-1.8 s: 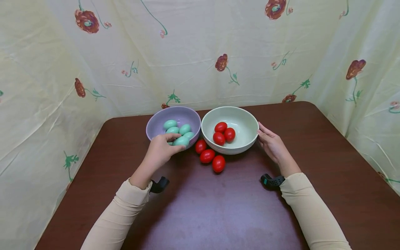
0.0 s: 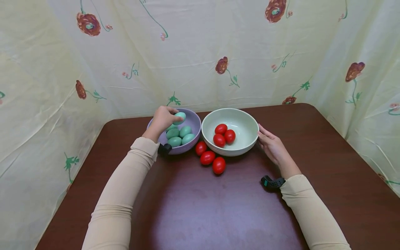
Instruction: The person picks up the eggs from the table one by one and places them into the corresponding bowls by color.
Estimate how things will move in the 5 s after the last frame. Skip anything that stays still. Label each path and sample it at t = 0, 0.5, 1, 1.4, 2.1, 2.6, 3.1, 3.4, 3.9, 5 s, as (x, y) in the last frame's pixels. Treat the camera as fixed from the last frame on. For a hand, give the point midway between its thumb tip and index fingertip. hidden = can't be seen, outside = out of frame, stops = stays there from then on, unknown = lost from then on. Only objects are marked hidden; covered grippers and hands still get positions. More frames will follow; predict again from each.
left hand: (179, 116) (179, 114) (179, 115) (179, 116) (180, 119) (180, 122) (181, 118) (189, 125) (202, 139) (221, 163)

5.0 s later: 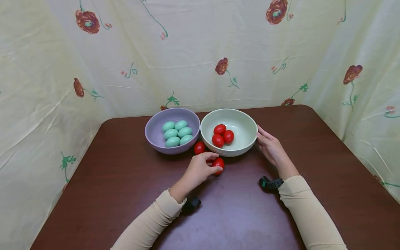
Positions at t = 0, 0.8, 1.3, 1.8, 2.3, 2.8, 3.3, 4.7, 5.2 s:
red egg: (218, 165) (220, 165) (220, 165) (223, 166) (225, 159) (231, 145) (235, 134) (234, 142) (232, 143)
left hand: (220, 163) (221, 166) (221, 167) (224, 167) (226, 159) (231, 145) (237, 133) (236, 142) (234, 143)

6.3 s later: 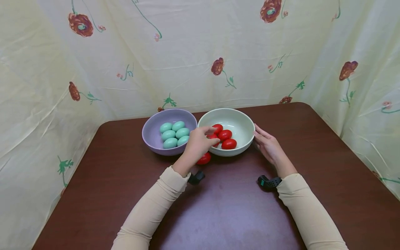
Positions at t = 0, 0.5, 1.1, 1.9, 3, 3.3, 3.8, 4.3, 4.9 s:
red egg: (204, 159) (204, 159) (204, 157) (205, 158) (210, 163) (212, 163) (220, 154) (228, 139) (232, 133)
left hand: (217, 135) (209, 147) (206, 155) (205, 157) (211, 164) (212, 164) (220, 154) (228, 138) (233, 133)

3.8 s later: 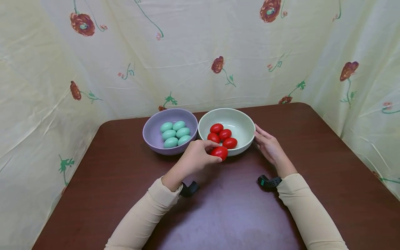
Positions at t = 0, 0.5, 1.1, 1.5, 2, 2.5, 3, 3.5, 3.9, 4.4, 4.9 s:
red egg: (219, 153) (227, 138) (232, 133) (236, 129) (239, 129) (239, 131) (240, 133) (240, 136) (241, 138) (237, 136) (237, 136)
left hand: (220, 153) (228, 138) (233, 133) (237, 128) (240, 128) (240, 130) (241, 132) (241, 135) (240, 135) (233, 133) (207, 134)

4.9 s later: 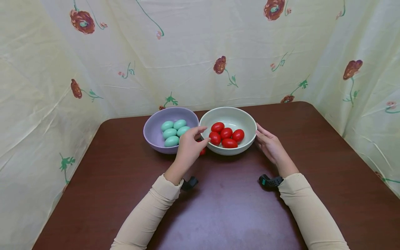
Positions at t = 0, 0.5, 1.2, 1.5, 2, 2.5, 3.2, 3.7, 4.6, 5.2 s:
red egg: (202, 151) (202, 151) (199, 147) (200, 148) (201, 148) (202, 151) (200, 150) (197, 146) (220, 120) (231, 116)
left hand: (208, 134) (204, 144) (202, 148) (203, 148) (203, 148) (202, 151) (201, 151) (199, 146) (222, 119) (232, 113)

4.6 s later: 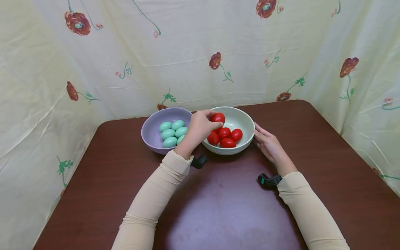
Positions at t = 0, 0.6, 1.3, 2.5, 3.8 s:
red egg: (217, 119) (228, 116) (230, 116) (231, 122) (231, 129)
left hand: (220, 118) (229, 113) (232, 114) (233, 121) (227, 125)

